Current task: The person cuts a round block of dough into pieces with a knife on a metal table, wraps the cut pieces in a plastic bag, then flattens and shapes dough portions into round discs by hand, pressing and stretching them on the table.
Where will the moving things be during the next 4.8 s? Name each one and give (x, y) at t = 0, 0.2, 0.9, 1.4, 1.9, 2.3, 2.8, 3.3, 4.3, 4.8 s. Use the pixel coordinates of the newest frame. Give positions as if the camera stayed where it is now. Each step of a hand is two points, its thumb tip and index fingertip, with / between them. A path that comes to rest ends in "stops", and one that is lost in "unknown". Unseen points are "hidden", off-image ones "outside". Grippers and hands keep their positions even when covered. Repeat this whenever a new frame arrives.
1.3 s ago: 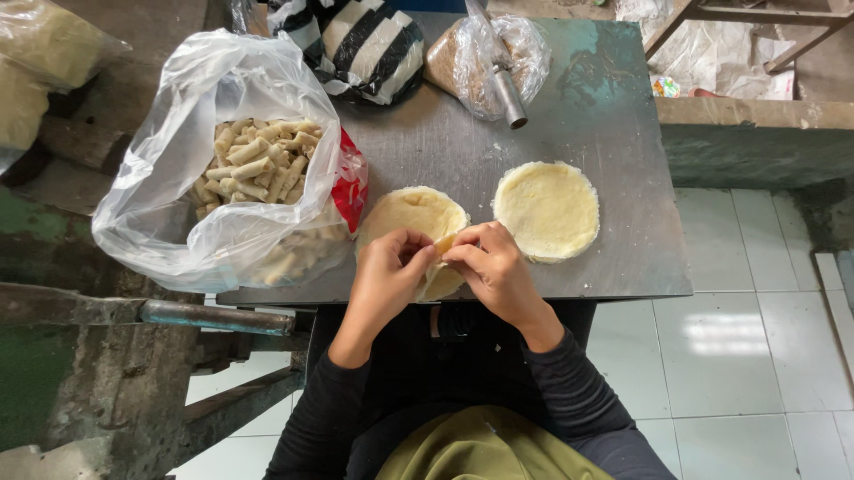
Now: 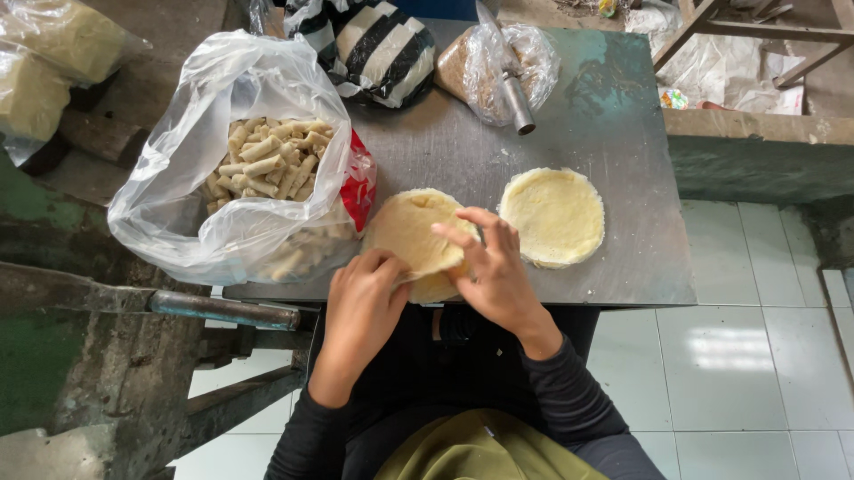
thin round dough sheet: (418, 235) (421, 235) (427, 206) (445, 235) (453, 230) (543, 269) (523, 238) (492, 229) (527, 275) (547, 242)
thin round dough sheet: hidden hidden hidden hidden hidden (537, 274) (518, 240) (487, 231) (521, 279) (513, 286)
left hand: (408, 281)/(407, 263) (400, 266)/(396, 259) (433, 296)/(416, 260) (432, 242)/(426, 207) (425, 230)/(412, 192) (448, 242)/(442, 204) (464, 289)/(517, 252) (460, 262)/(500, 246) (519, 295)/(518, 241) (481, 270)/(509, 254)
right hand: (446, 268)/(439, 228) (416, 282)/(402, 248) (453, 180)/(449, 176) (489, 199)/(470, 194) (460, 200)/(457, 195) (594, 251)/(593, 231) (536, 266)/(525, 252) (481, 269)/(490, 252) (539, 251)/(526, 242) (560, 207)/(559, 212)

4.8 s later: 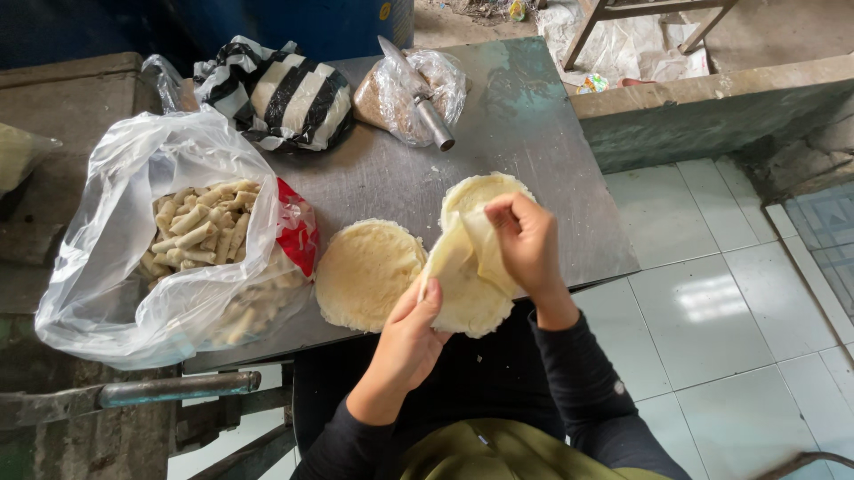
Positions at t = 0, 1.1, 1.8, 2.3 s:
thin round dough sheet: (486, 243) (482, 208) (486, 205) (480, 213)
thin round dough sheet: (464, 291) (362, 261) (397, 254) (403, 238)
left hand: (430, 283)/(456, 261) (313, 274)/(342, 243) (355, 258)/(390, 233) (351, 254)/(425, 226)
right hand: (491, 208)/(492, 213) (461, 226)/(470, 222) (444, 239)/(461, 225) (435, 278)/(435, 274)

